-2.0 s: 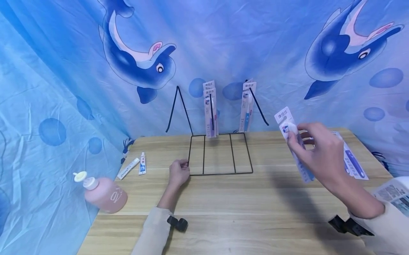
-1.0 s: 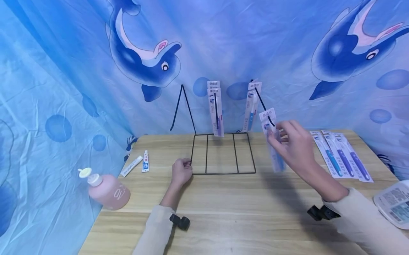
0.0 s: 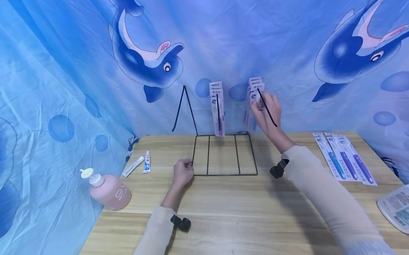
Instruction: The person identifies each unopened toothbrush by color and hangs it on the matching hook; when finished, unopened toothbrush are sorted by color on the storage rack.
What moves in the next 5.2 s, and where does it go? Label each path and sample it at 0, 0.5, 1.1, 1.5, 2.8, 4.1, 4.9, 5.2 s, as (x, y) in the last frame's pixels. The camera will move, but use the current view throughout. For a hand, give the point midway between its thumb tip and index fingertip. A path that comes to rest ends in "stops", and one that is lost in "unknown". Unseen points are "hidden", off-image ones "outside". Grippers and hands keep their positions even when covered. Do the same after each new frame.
packaged blue toothbrush: (330, 157) (330, 157) (330, 157) (329, 156) (330, 151) (298, 153) (289, 149) (286, 146)
right hand: (255, 103) (255, 105) (310, 118) (323, 136) (326, 136) (291, 141) (283, 140) (280, 138)

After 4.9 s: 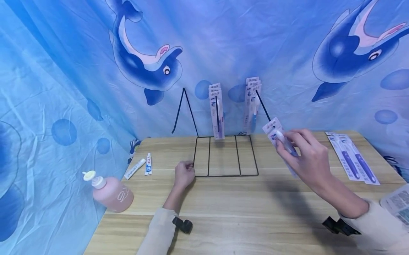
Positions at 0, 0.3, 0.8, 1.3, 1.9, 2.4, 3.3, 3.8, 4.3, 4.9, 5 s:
packaged blue toothbrush: (286, 148) (283, 145) (261, 126) (252, 113) (251, 110) stops
packaged purple toothbrush: (344, 157) (344, 157) (344, 157) (344, 157) (344, 157) (344, 157) (344, 157) (334, 152) (337, 150) (338, 141) (335, 137)
right hand: (281, 140) (279, 138) (265, 123) (256, 109) (255, 105) (258, 110) (340, 138) (340, 145) (339, 140) (334, 122) (332, 119)

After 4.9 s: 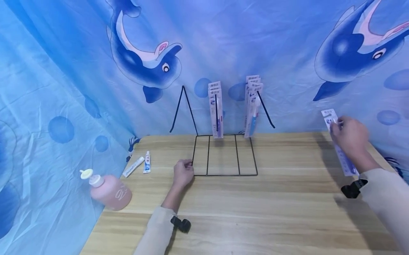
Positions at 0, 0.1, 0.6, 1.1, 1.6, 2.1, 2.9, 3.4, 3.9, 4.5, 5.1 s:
packaged purple toothbrush: (340, 143) (337, 139) (322, 131) (275, 146) (236, 151) (229, 150) (216, 119) (215, 113) stops
right hand: (336, 122) (334, 119) (319, 110) (271, 128) (231, 141) (223, 142) (215, 112) (214, 108) (216, 114) (300, 124) (350, 140)

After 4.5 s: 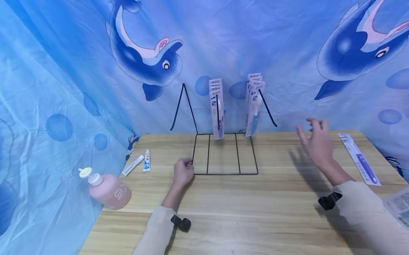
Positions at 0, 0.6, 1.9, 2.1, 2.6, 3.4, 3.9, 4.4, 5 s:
packaged purple toothbrush: (360, 159) (360, 159) (358, 146) (359, 143) (345, 133) (266, 154) (234, 156) (235, 155) (227, 152)
right hand: (301, 123) (352, 140) (361, 138) (358, 131) (334, 113) (256, 132) (226, 142) (229, 141) (225, 142)

